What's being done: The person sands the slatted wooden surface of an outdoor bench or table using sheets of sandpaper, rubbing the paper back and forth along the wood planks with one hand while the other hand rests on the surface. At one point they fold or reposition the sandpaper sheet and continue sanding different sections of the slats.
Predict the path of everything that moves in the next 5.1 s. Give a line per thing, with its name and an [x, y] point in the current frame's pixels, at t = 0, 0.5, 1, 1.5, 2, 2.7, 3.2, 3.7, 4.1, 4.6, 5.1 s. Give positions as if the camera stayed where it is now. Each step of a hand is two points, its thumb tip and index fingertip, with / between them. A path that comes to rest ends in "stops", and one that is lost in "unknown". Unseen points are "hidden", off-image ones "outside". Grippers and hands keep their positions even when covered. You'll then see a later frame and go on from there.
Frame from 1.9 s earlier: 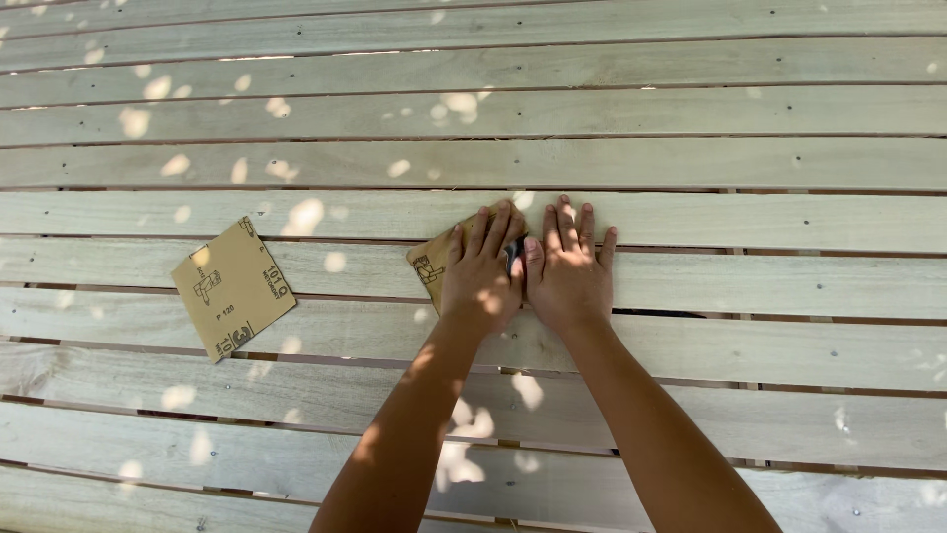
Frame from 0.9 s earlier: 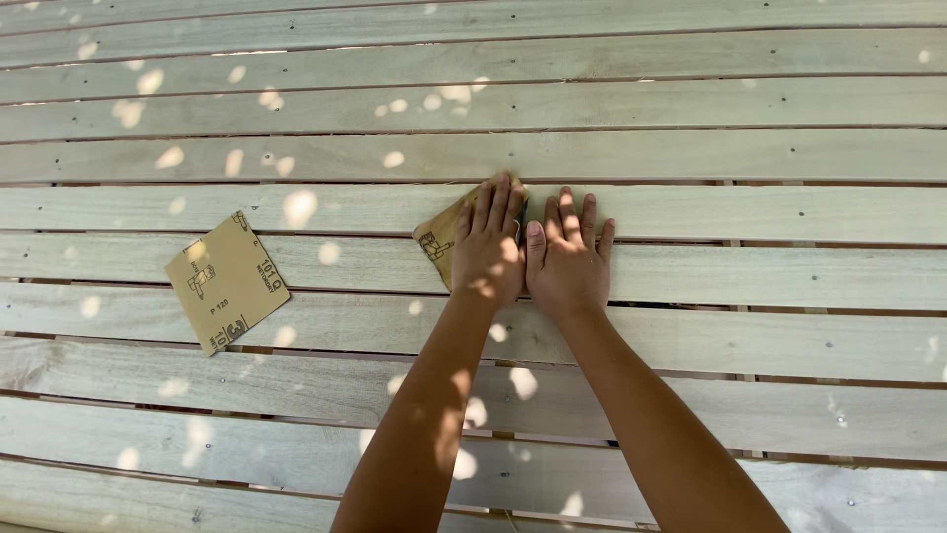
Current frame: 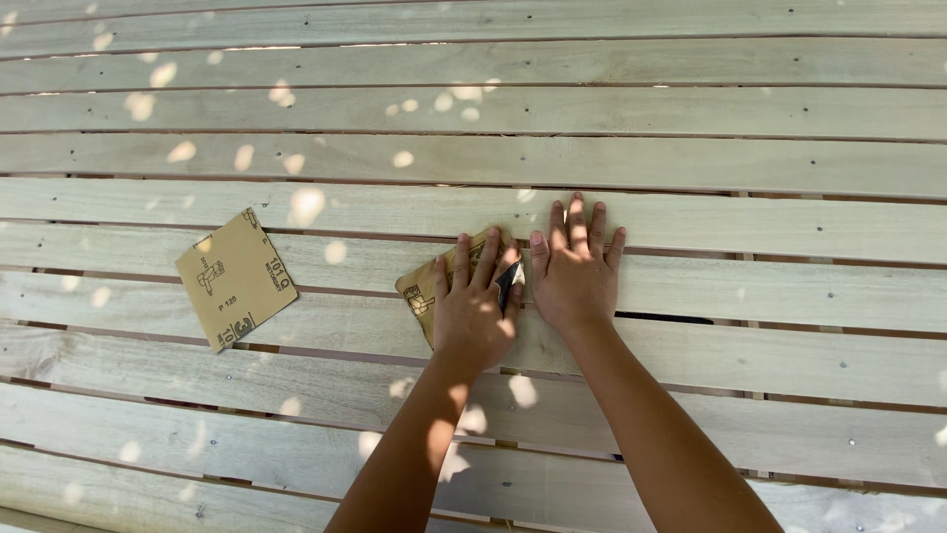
creased tan and black sandpaper sheet: [454, 284] [457, 252] [449, 165] [446, 199] [447, 280] [462, 261] [465, 275] [473, 186] [468, 209] [463, 289] [473, 205]
left hand: [518, 286]/[512, 241] [521, 244]/[504, 201] [507, 146]/[478, 109] [507, 185]/[484, 146] [510, 281]/[507, 242] [523, 268]/[521, 223] [525, 275]/[524, 228] [536, 178]/[520, 135] [530, 205]/[516, 160] [525, 288]/[513, 236] [535, 202]/[522, 158]

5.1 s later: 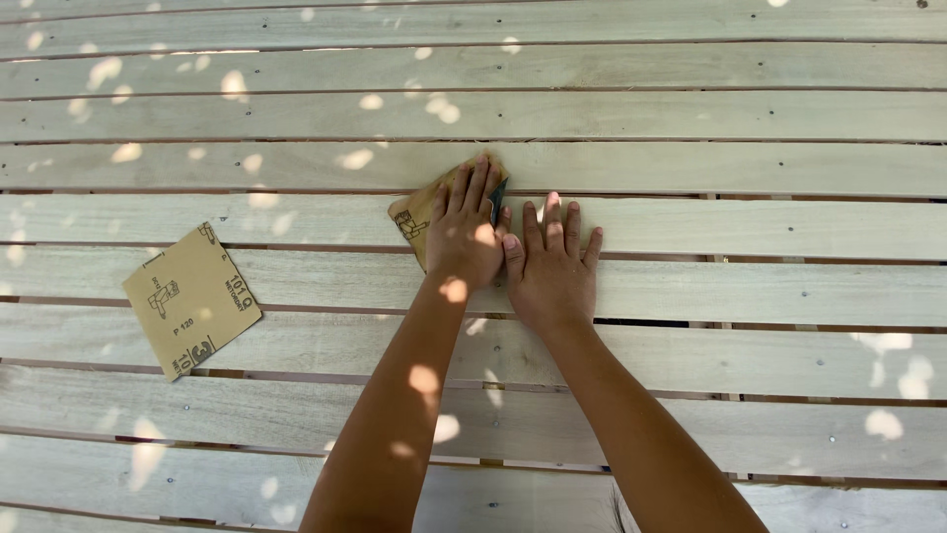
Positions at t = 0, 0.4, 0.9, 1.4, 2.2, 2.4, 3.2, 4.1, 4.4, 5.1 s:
creased tan and black sandpaper sheet: [445, 212] [445, 193] [439, 299] [439, 251] [424, 298] [424, 224] [400, 173] [407, 178] [414, 272] [425, 265]
left hand: [508, 207]/[494, 164] [508, 187]/[500, 146] [502, 300]/[500, 250] [501, 244]/[492, 199] [489, 296]/[484, 250] [486, 219]/[480, 177] [457, 158]/[433, 122] [466, 165]/[447, 125] [478, 267]/[464, 220] [486, 259]/[477, 214]

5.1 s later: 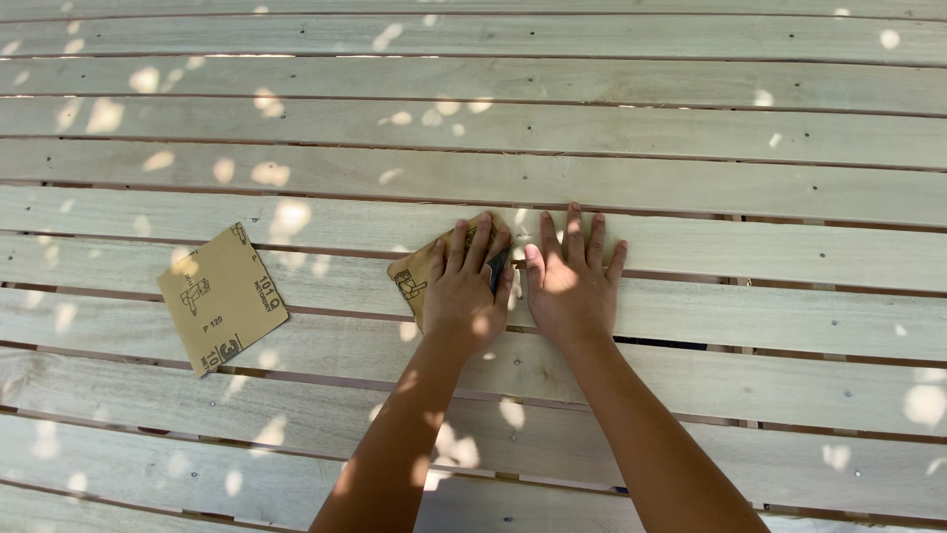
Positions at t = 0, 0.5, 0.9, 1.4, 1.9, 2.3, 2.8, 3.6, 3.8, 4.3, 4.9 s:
creased tan and black sandpaper sheet: [447, 272] [454, 255] [467, 176] [453, 289] [462, 218] [461, 197] [450, 293] [475, 265] [515, 263] [514, 371] [509, 298]
left hand: [508, 270]/[500, 224] [515, 257]/[507, 210] [529, 166]/[520, 128] [517, 293]/[509, 245] [523, 217]/[518, 171] [523, 195]/[516, 154] [514, 294]/[506, 246] [514, 251]/[509, 249] [477, 235]/[504, 232] [434, 324]/[409, 281] [438, 321]/[425, 272]
right hand: [529, 251]/[549, 214] [529, 245]/[545, 210] [530, 253]/[546, 219] [525, 248]/[543, 214] [529, 250]/[544, 217] [527, 253]/[545, 218] [525, 247]/[546, 215] [548, 237]/[557, 208] [568, 294]/[534, 271] [498, 406]/[495, 356] [468, 331]/[489, 275]

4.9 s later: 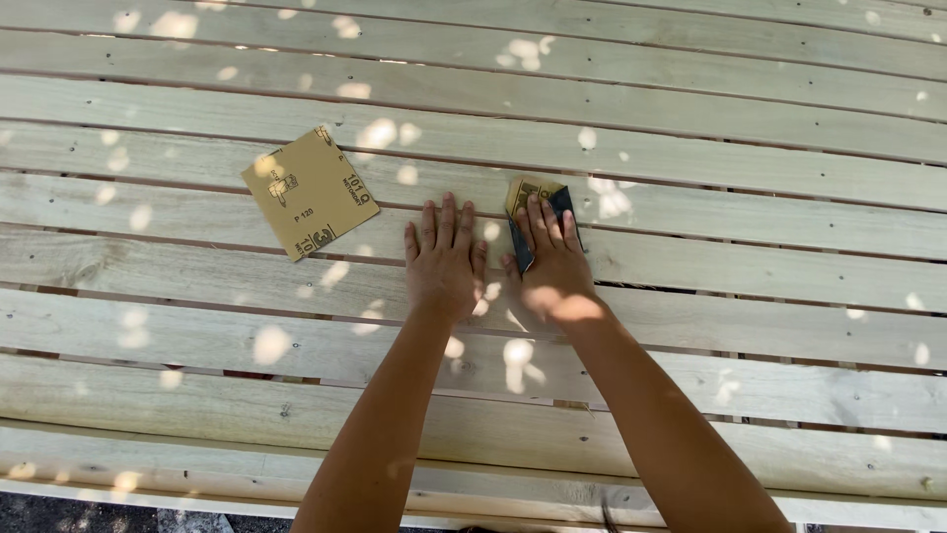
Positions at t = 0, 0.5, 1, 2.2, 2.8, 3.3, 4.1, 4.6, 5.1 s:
creased tan and black sandpaper sheet: [542, 227] [551, 179] [525, 200] [531, 319] [519, 319] [524, 328] [525, 226] [520, 257] [527, 289]
left hand: [480, 243]/[467, 200] [481, 219]/[468, 182] [471, 216]/[462, 178] [473, 241]/[465, 199] [390, 217]/[370, 178] [429, 237]/[404, 196] [446, 254]/[425, 208] [450, 260]/[433, 213] [448, 258]/[435, 213]
right hand: [505, 255]/[523, 207] [503, 202]/[501, 167] [490, 232]/[508, 192] [484, 350]/[498, 302] [470, 348]/[484, 300] [478, 361]/[485, 318] [474, 244]/[493, 201] [468, 281]/[480, 236] [476, 318]/[497, 265]

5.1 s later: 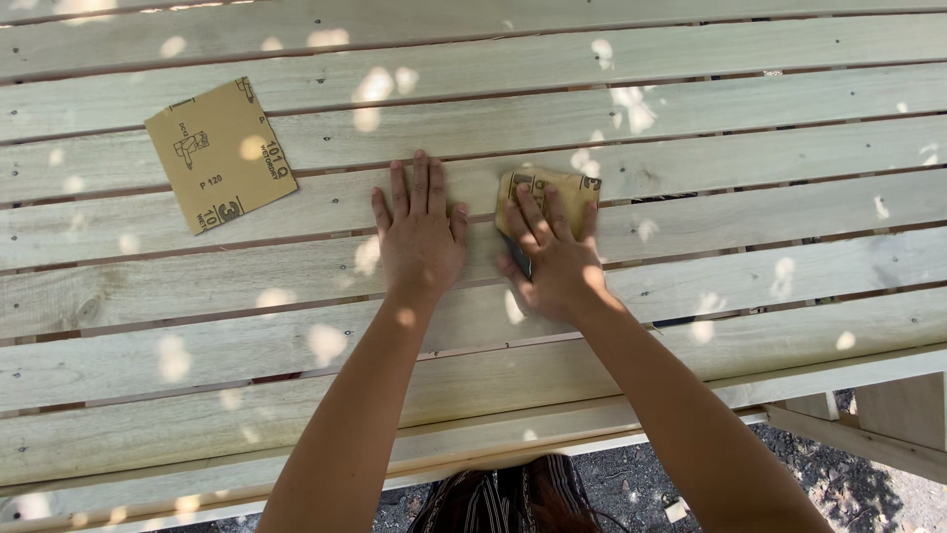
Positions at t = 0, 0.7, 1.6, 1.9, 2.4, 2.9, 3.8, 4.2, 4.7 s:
creased tan and black sandpaper sheet: [546, 219] [534, 150] [502, 220] [527, 227] [462, 260] [480, 254] [462, 148] [484, 157] [477, 208]
left hand: [460, 204]/[434, 159] [456, 201]/[436, 159] [480, 254]/[480, 232] [504, 235]/[478, 199] [521, 278]/[500, 227] [531, 281]/[519, 237] [524, 154]/[500, 100] [530, 184]/[515, 136] [535, 230]/[512, 183]
right hand: [500, 260]/[510, 202] [489, 183]/[496, 134] [509, 268]/[499, 227] [564, 204]/[546, 197] [587, 185]/[582, 159] [549, 196]/[553, 156] stops

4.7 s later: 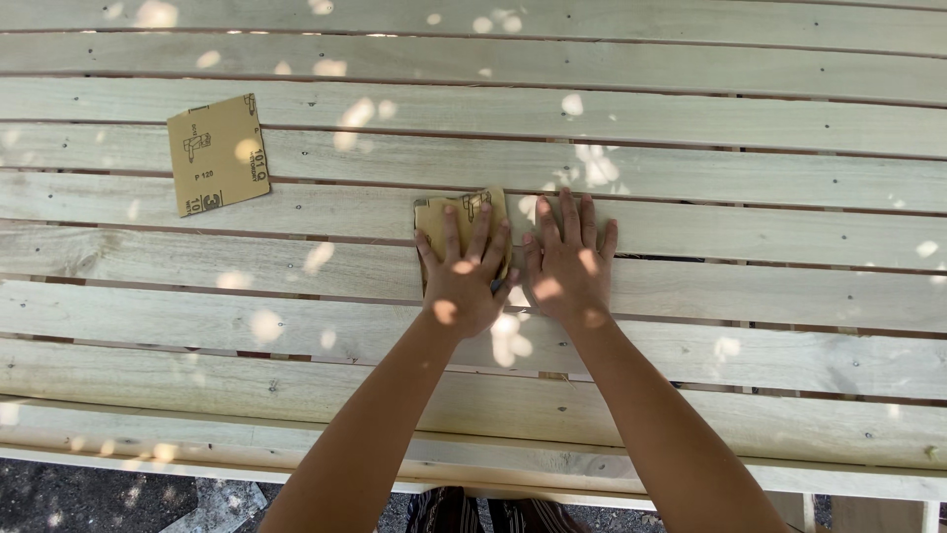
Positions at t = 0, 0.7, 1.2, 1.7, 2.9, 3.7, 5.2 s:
creased tan and black sandpaper sheet: [462, 241] [509, 239] [486, 233] [505, 192] [452, 220] [460, 145] [458, 232]
left hand: [513, 272]/[501, 223] [492, 266]/[499, 248] [489, 267]/[506, 223] [483, 269]/[477, 207] [504, 251]/[487, 201] [507, 168]/[488, 120] [491, 279]/[484, 217]
right hand: [530, 240]/[544, 199] [538, 255]/[541, 196] [511, 251]/[512, 245] [531, 234]/[528, 221] [538, 242]/[545, 217] [544, 210]/[564, 178] [536, 208]/[559, 168]

